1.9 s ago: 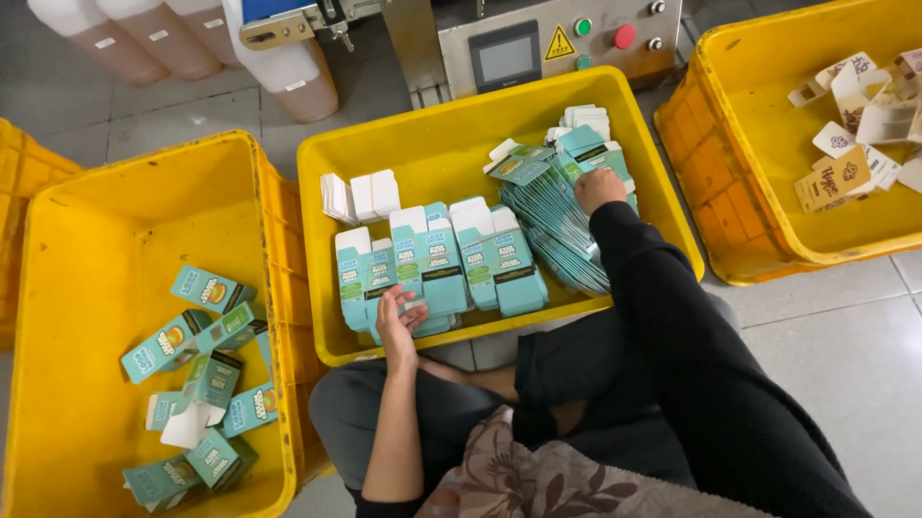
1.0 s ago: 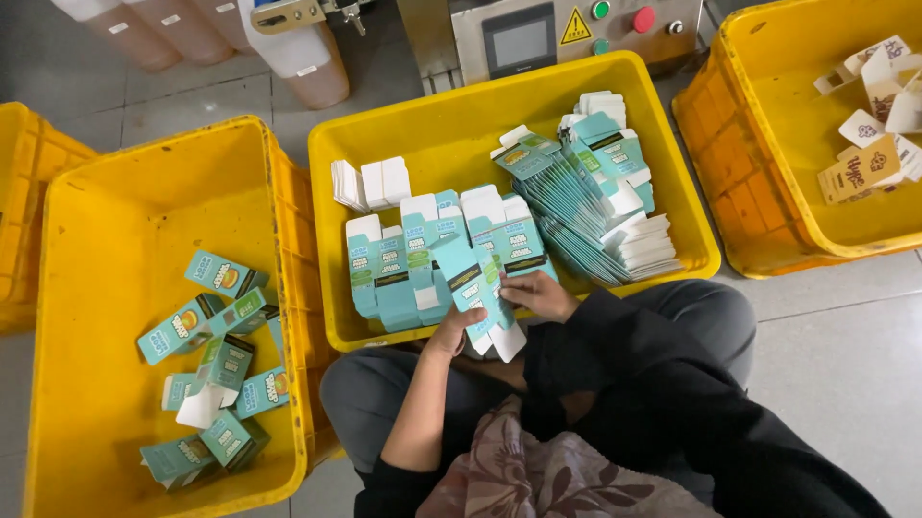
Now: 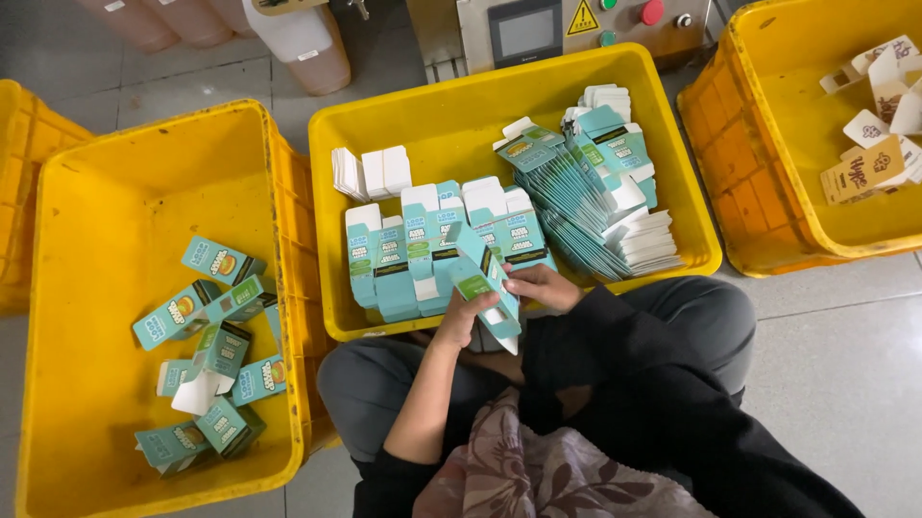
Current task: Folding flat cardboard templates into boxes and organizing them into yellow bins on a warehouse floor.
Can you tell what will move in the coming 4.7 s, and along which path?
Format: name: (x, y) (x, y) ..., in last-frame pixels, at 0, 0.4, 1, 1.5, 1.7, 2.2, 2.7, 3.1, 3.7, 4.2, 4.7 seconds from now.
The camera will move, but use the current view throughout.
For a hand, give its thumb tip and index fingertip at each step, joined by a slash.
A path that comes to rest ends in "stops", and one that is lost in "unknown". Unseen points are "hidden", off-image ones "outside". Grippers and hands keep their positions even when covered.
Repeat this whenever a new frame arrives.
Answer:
teal cardboard box: (486, 285) (495, 274) (501, 285) (508, 312) (512, 318) (512, 316) (505, 296) (507, 299) (506, 299) (513, 297) (451, 275)
left hand: (514, 290)/(498, 265) (488, 269)/(453, 252) (496, 267)/(471, 233) (507, 285)/(489, 269) (506, 286)/(494, 278) (496, 276)/(489, 264) (528, 313)/(487, 250) (528, 319)/(487, 250) (524, 321)/(486, 248) (529, 322)/(492, 247) (425, 248)/(461, 253)
right hand: (505, 285)/(507, 296) (503, 297)/(509, 239) (523, 254)/(538, 205) (505, 283)/(502, 265) (506, 283)/(512, 285) (515, 272)/(520, 242) (512, 268)/(515, 259) (517, 268)/(502, 261) (522, 272)/(502, 263) (512, 293)/(499, 260) (600, 221)/(594, 201)

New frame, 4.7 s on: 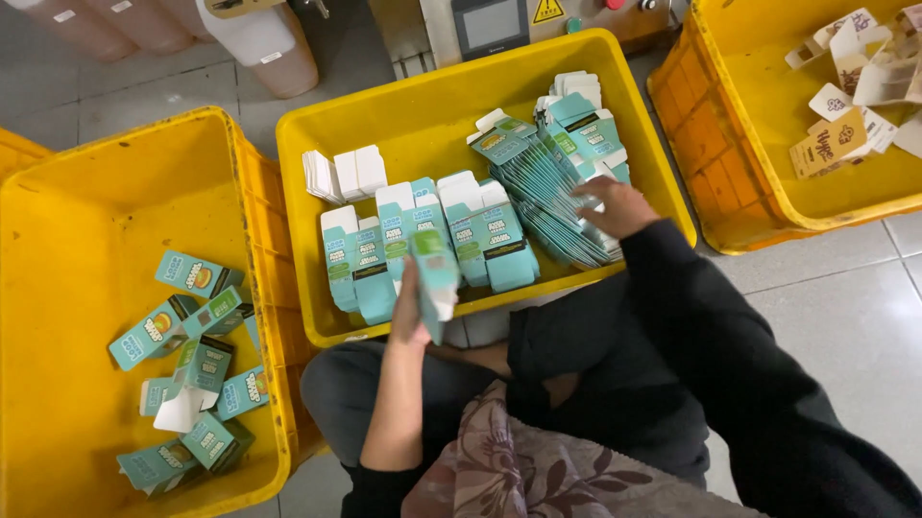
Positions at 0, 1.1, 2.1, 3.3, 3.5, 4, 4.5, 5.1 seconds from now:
teal cardboard box: (434, 276) (393, 273) (395, 275) (410, 258) (405, 256) (407, 254) (418, 259) (414, 269)
white cardboard insert: hidden (493, 235) (487, 253) (428, 255) (409, 259) hidden hidden hidden
left hand: (405, 252)/(442, 253) (368, 266)/(401, 261) (368, 262)/(400, 259) (379, 253)/(416, 255) (382, 260)/(407, 257) (386, 258)/(408, 261) (395, 259)/(418, 266) (393, 258)/(419, 263)
right hand: (580, 212)/(573, 192) (507, 217)/(510, 214) (498, 273)/(482, 233) (453, 244)/(421, 258) (432, 251)/(408, 261) (422, 256)/(405, 257) (421, 260)/(418, 265) (430, 273)/(404, 272)

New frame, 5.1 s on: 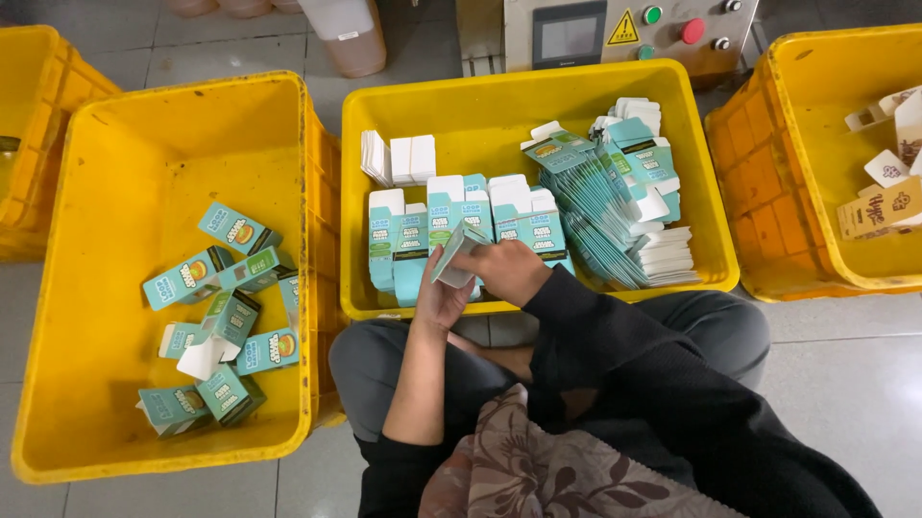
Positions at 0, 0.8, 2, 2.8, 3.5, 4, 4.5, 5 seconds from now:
teal cardboard box: (460, 255) (458, 228) (250, 338) stops
teal cardboard box: hidden (645, 160) (648, 160) (505, 252) (522, 243) (526, 270) (538, 280) (536, 300)
left hand: (436, 242)/(460, 252) (424, 243)/(437, 249) (474, 255)/(466, 245) (523, 269)/(504, 227) (527, 252)/(524, 262) (539, 258)/(510, 254) (544, 274)/(496, 229) (540, 288)/(518, 253)
right hand: (476, 262)/(451, 256) (530, 258)/(516, 246) (630, 201)/(634, 199) (563, 251)/(558, 255) (519, 290)/(538, 227) (545, 276)/(533, 265) (538, 267)/(541, 225) (534, 271)/(544, 244)

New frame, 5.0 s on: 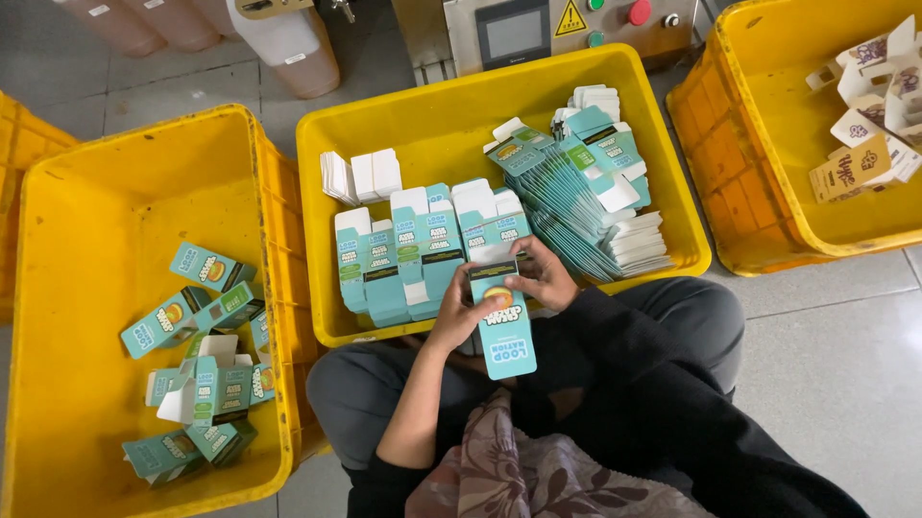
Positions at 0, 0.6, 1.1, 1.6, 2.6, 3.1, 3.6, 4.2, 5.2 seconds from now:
teal cardboard box: (501, 314) (499, 303) (500, 303) (501, 304) (497, 300) (496, 298) (408, 272) (413, 275) (389, 277)
left hand: (508, 299)/(485, 265) (529, 315)/(469, 254) (526, 320)/(474, 256) (525, 321)/(475, 254) (521, 316)/(470, 250) (521, 307)/(464, 242) (371, 253)/(419, 244) (381, 255)/(414, 243) (356, 265)/(376, 252)
right hand: (504, 281)/(511, 253) (512, 257)/(507, 252) (513, 258)/(506, 253) (515, 262)/(506, 256) (498, 271)/(483, 253) (497, 262)/(489, 245) (597, 243)/(618, 236) (591, 242)/(601, 239) (627, 224)/(617, 212)

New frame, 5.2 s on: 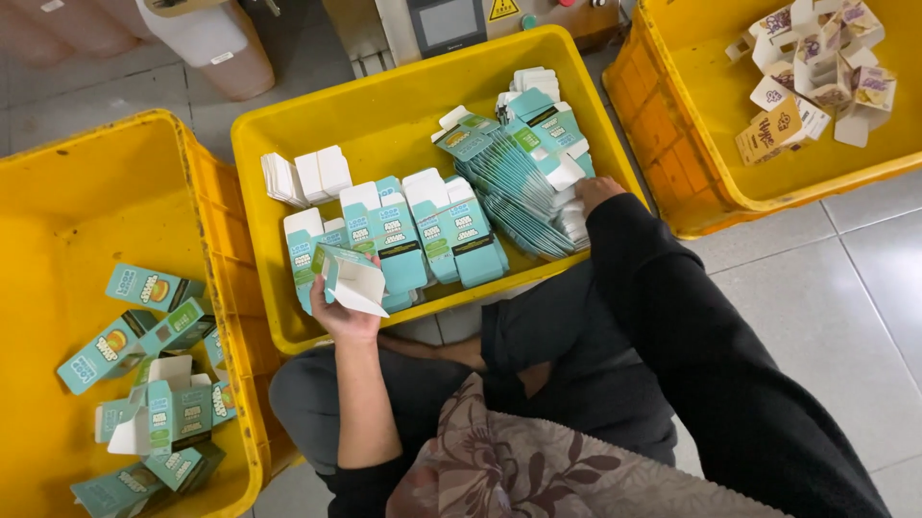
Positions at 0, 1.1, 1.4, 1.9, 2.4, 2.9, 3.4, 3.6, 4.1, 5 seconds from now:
white cardboard insert: (573, 216) (490, 200) (467, 225) (472, 219) (471, 214) (489, 179) (464, 236) (463, 235) (464, 235) (440, 216)
white cardboard insert: hidden (441, 216) (444, 223) (447, 233) (450, 241) (454, 248) stops
left hand: (312, 271)/(334, 255) (319, 272)/(343, 257) (321, 271)/(344, 256) (319, 272)/(345, 256) (323, 272)/(346, 258) (322, 272)/(344, 259) (322, 272)/(344, 259) (323, 271)/(344, 258) (324, 273)/(345, 261) (338, 261)/(387, 263)
right hand: (585, 205)/(574, 194) (507, 199)/(504, 196) (481, 255)/(473, 238) (481, 246)/(474, 235) (493, 206)/(496, 198) (517, 169)/(518, 166) (473, 222)/(475, 226) (465, 246)/(475, 233) (470, 254)/(472, 226) (454, 223)/(441, 199)

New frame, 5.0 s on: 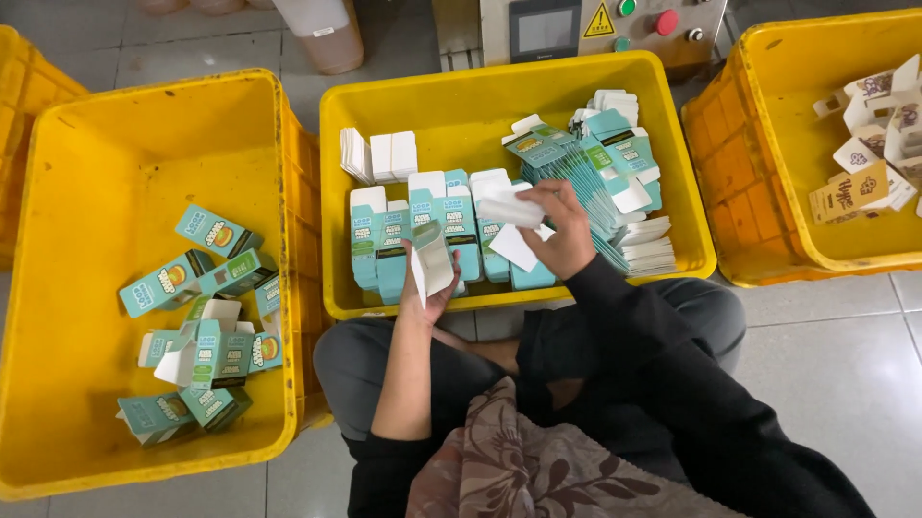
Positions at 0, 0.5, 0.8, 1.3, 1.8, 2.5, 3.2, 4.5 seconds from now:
teal cardboard box: (431, 260) (443, 260) (450, 260) (445, 263) (453, 248) (215, 320) (275, 400) (275, 400)
left hand: (398, 238)/(442, 249) (414, 242)/(457, 248) (424, 241)/(458, 248) (426, 242)/(460, 249) (422, 240)/(454, 249) (215, 337)/(247, 326) (512, 272)/(500, 261) (507, 275)/(497, 269)
right hand: (522, 220)/(518, 194) (456, 282)/(453, 283) (458, 280)/(453, 283) (457, 264)/(445, 261) (450, 289)/(451, 265) (563, 249)/(557, 242) (597, 190)/(594, 184) (612, 182)/(608, 185)

